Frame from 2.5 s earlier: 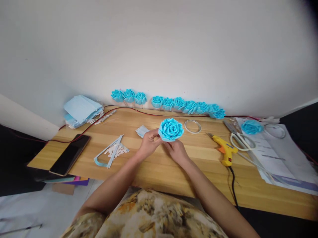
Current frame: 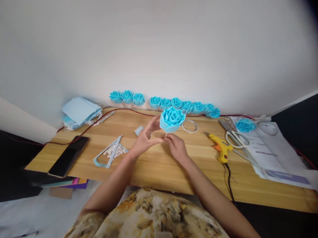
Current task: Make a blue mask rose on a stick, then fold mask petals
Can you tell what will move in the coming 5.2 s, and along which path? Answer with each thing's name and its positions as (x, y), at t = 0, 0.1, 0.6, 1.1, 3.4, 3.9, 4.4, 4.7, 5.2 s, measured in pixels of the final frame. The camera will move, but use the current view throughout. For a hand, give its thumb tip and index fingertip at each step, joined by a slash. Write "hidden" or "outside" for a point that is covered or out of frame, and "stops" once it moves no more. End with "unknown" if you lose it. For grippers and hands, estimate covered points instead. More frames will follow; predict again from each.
blue mask rose on a stick: (172, 119) (166, 122) (97, 94) (94, 87) hidden (105, 90) stops
left hand: (164, 141)/(162, 119) (169, 138)/(165, 134) (117, 104)/(118, 104) (106, 97)/(108, 96) unknown
right hand: (165, 137)/(161, 138) (164, 138)/(160, 140) (169, 139)/(162, 134) (175, 165)/(169, 163) stops

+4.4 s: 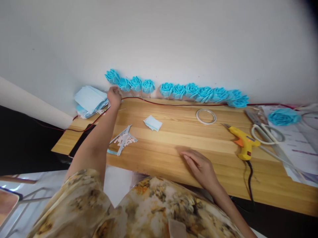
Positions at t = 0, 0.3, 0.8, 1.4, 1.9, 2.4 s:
left hand: (118, 90)/(120, 88) (120, 96)/(122, 92) (142, 99)/(141, 87) (146, 97)/(143, 87) (146, 97)/(141, 85) (150, 93)/(143, 84)
right hand: (186, 156)/(179, 154) (185, 157)/(180, 155) (185, 157)/(179, 155) (185, 157)/(179, 155) (178, 125)/(171, 122) (159, 87)/(152, 79)

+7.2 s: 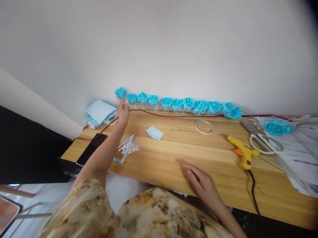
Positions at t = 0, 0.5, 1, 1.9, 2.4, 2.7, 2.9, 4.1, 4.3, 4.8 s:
stack of light blue mask pieces: (155, 133) (155, 133) (155, 133) (155, 133) (155, 133) (155, 133) (155, 133) (155, 133) (155, 133) (166, 133)
left hand: (127, 102)/(125, 98) (53, 108)/(53, 115) (126, 102)/(124, 101) (125, 101)/(126, 101) (58, 120)/(36, 116) unknown
right hand: (188, 170)/(181, 167) (188, 172)/(181, 168) (188, 172)/(182, 169) (187, 171)/(182, 169) (188, 172)/(182, 169) (187, 172)/(182, 167) (188, 172)/(183, 166) (188, 172)/(182, 167) (188, 171)/(182, 167) (190, 160)/(186, 151)

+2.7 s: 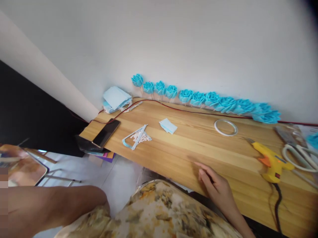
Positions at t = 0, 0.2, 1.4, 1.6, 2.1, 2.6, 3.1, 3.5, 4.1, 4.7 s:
stack of light blue mask pieces: (168, 126) (168, 126) (168, 126) (168, 126) (182, 128) (190, 135) (186, 138) (185, 138) (180, 138) (181, 136)
right hand: (201, 172)/(194, 166) (201, 172)/(195, 165) (201, 172)/(194, 166) (202, 172)/(194, 166) (206, 161)/(202, 151) (191, 132)/(190, 132) (191, 134)/(191, 139) (202, 132)/(198, 128) (191, 136)/(188, 133) (189, 136)/(189, 137)

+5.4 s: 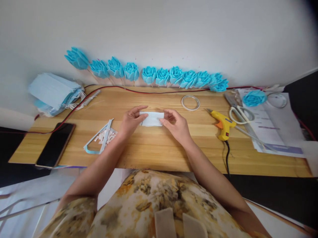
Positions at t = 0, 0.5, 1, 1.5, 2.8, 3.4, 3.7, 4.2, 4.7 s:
stack of light blue mask pieces: (152, 119) (153, 117) (154, 123) (155, 123) (160, 126) (159, 127) (159, 125) (156, 122) (156, 125)
left hand: (149, 115)/(148, 107) (145, 110)/(145, 105) (152, 115)/(154, 111) (154, 119)/(152, 107) (159, 126)/(157, 123) (158, 124)/(155, 125) (158, 122)/(155, 124) (156, 120)/(152, 122) (156, 120)/(152, 123)
right hand: (160, 119)/(163, 113) (163, 118)/(164, 120) (161, 121)/(161, 121) (160, 121)/(161, 121) (160, 121)/(160, 123) (162, 118)/(162, 123) (163, 117)/(164, 123) (160, 119)/(161, 123) (159, 120)/(160, 123)

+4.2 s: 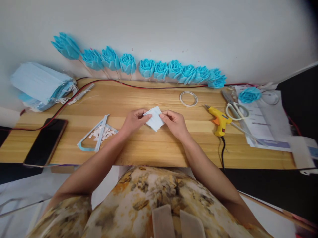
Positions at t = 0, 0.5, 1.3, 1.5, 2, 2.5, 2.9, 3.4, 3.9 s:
stack of light blue mask pieces: (155, 118) (154, 121) (159, 119) (156, 123) (154, 115) (152, 122) (151, 118) (158, 121) (162, 118)
left hand: (154, 115)/(150, 118) (154, 116)/(150, 119) (157, 117)/(155, 116) (156, 119)/(152, 119) (153, 113)/(147, 115) (154, 118)/(150, 119) (153, 115)/(148, 117) (152, 117)/(151, 111) (158, 126)/(160, 125)
right hand: (159, 115)/(159, 119) (157, 116)/(158, 119) (160, 115)/(160, 119) (158, 117)/(158, 120) (160, 114)/(164, 119) (156, 119)/(157, 119) (156, 120)/(155, 110) (162, 116)/(159, 106) (166, 114)/(162, 105)

